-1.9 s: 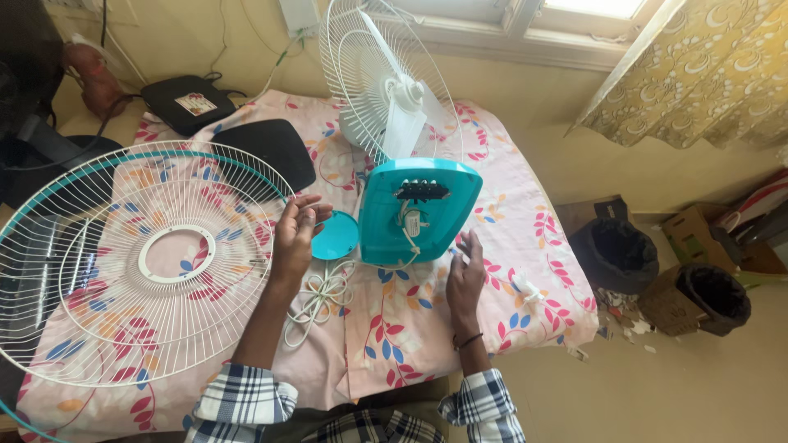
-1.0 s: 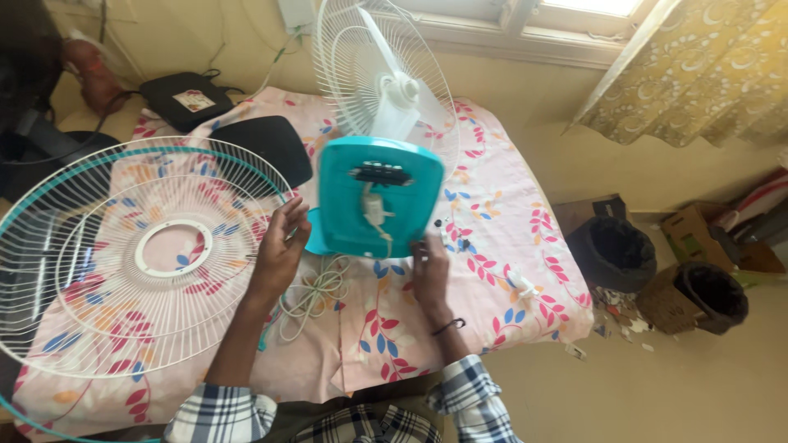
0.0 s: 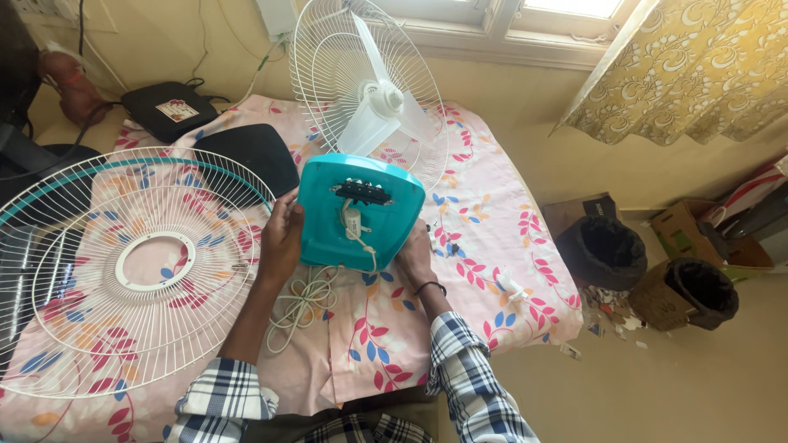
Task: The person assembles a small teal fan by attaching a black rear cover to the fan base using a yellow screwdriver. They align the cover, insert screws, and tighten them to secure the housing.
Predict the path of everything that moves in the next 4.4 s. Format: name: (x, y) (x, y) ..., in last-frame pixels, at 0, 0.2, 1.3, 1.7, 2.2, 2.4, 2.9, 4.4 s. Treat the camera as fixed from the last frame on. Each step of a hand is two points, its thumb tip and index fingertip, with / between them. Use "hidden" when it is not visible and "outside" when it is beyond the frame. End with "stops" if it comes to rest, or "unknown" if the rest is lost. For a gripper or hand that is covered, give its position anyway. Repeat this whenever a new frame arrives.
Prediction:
teal table fan: (363, 175) (366, 175) (388, 170) (389, 170) (387, 170) stops
yellow screwdriver: hidden hidden (427, 249) (417, 251) (412, 253) (412, 253) (409, 251) (404, 249)
left hand: (300, 206)/(303, 190) (304, 191)/(308, 175) (368, 211)/(317, 173) (388, 218)/(315, 164) (386, 225)/(317, 172) stops
right hand: (392, 228)/(394, 226) (398, 233)/(401, 225) (424, 263)/(432, 242) (418, 264)/(423, 247) (411, 263)/(418, 249) (410, 263)/(417, 249) (412, 261)/(413, 243) (417, 251)/(406, 247)

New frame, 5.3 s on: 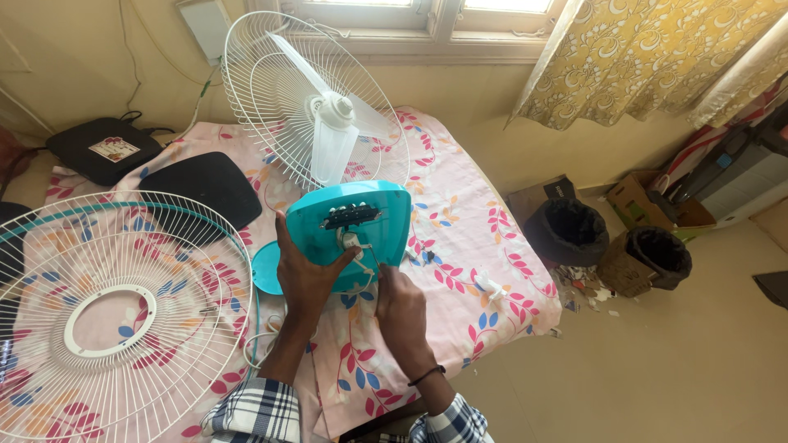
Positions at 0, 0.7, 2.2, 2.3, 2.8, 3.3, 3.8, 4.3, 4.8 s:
left hand: (358, 251)/(275, 213) (351, 252)/(279, 211) (338, 249)/(315, 233) stops

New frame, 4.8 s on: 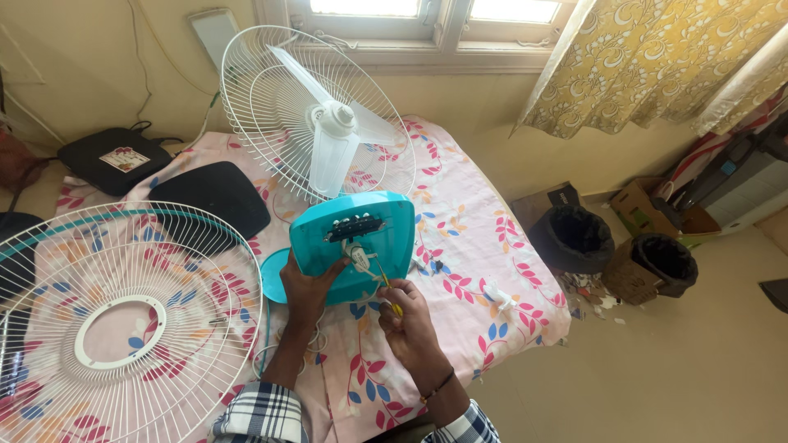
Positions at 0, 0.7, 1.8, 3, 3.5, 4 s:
yellow screwdriver: (389, 288) (390, 281) (387, 277) (396, 282) (390, 270) (390, 275)
right hand: (388, 290)/(392, 285) (387, 279)/(386, 277) (387, 292)/(386, 279) (391, 285)/(396, 276) (389, 284)/(391, 271) (400, 272)/(395, 279)

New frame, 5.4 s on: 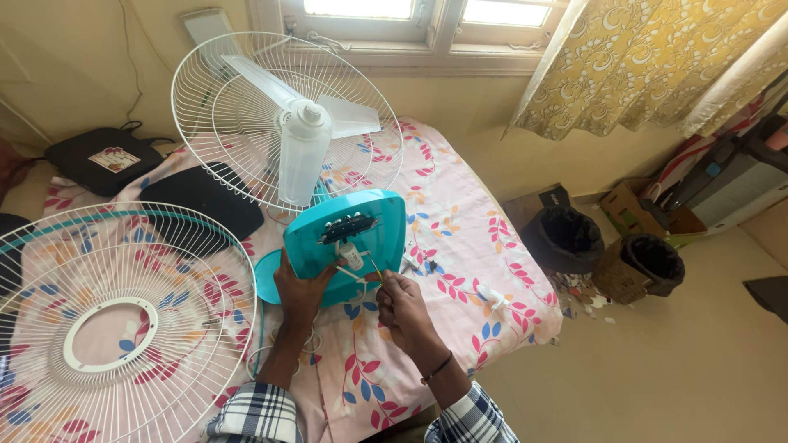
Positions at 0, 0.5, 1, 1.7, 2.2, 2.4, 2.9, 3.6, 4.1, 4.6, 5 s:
right hand: (387, 272)/(370, 280) (379, 284)/(383, 281) (381, 276)/(381, 277) (386, 273)/(380, 281) (383, 290)/(381, 268) (380, 280)/(381, 274) (390, 269)/(379, 274) (383, 279)/(386, 265) (379, 282)/(385, 267) (385, 272)/(368, 270) (389, 272)/(383, 280)

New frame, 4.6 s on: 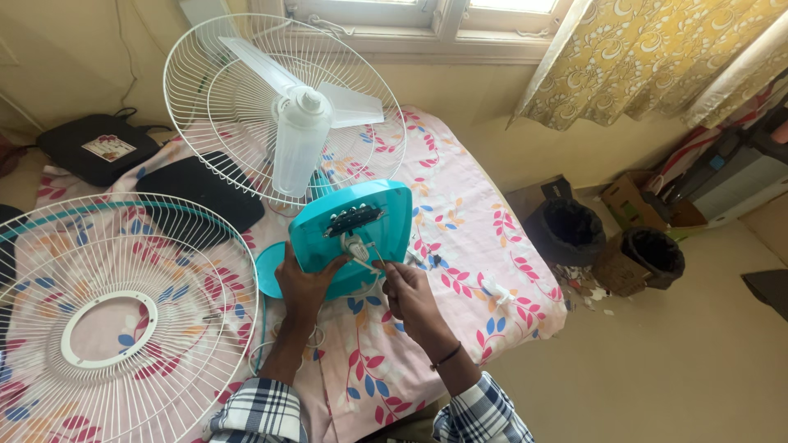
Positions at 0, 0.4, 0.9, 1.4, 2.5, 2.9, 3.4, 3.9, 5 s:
yellow screwdriver: (383, 263) (390, 279) (383, 261) (383, 261) (388, 264) (383, 259) (382, 257) (383, 260) (451, 247)
left hand: (349, 256)/(314, 236) (346, 255)/(311, 234) (347, 254)/(313, 235) (350, 255)/(312, 239) (347, 253)/(312, 234) (349, 255)/(313, 237) (349, 256)/(311, 242) (348, 256)/(310, 244) (319, 246)/(310, 240)
right hand: (391, 267)/(374, 265) (396, 268)/(389, 275) (390, 282)/(391, 259) (385, 273)/(385, 258) (387, 271)/(391, 268) (386, 273)/(390, 266) (384, 267)/(387, 269) (390, 257)/(386, 276) (442, 257)/(454, 232)

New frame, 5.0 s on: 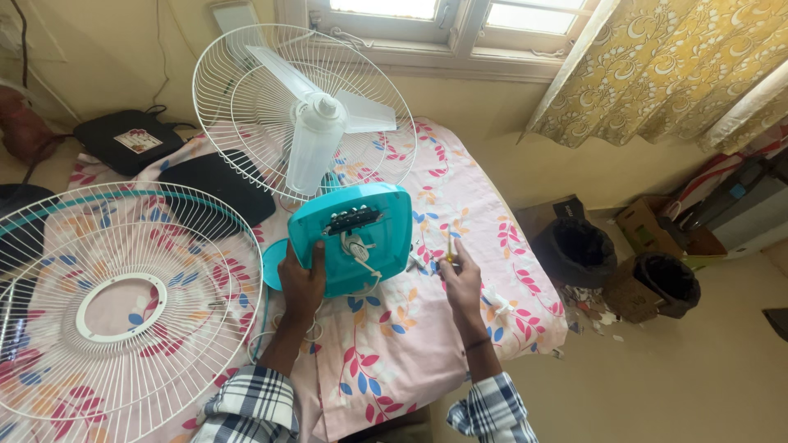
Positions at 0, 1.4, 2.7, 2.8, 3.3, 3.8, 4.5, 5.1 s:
black base cover: (215, 193) (215, 193) (215, 193) (212, 191) (218, 198) (219, 186) (226, 171) (206, 220)
left hand: (321, 241)/(313, 236) (319, 272)/(301, 252) (281, 220)/(258, 190) (269, 215)/(255, 183) (276, 224)/(279, 189) (265, 215)/(268, 203) (230, 200)/(213, 171) (205, 308)/(180, 284)
right hand: (441, 260)/(455, 238) (441, 252)/(439, 244) (282, 307)/(283, 261) (284, 307)/(287, 257) (284, 305)/(285, 258) (284, 306)/(280, 262) (294, 307)/(284, 283) (329, 295)/(317, 288)

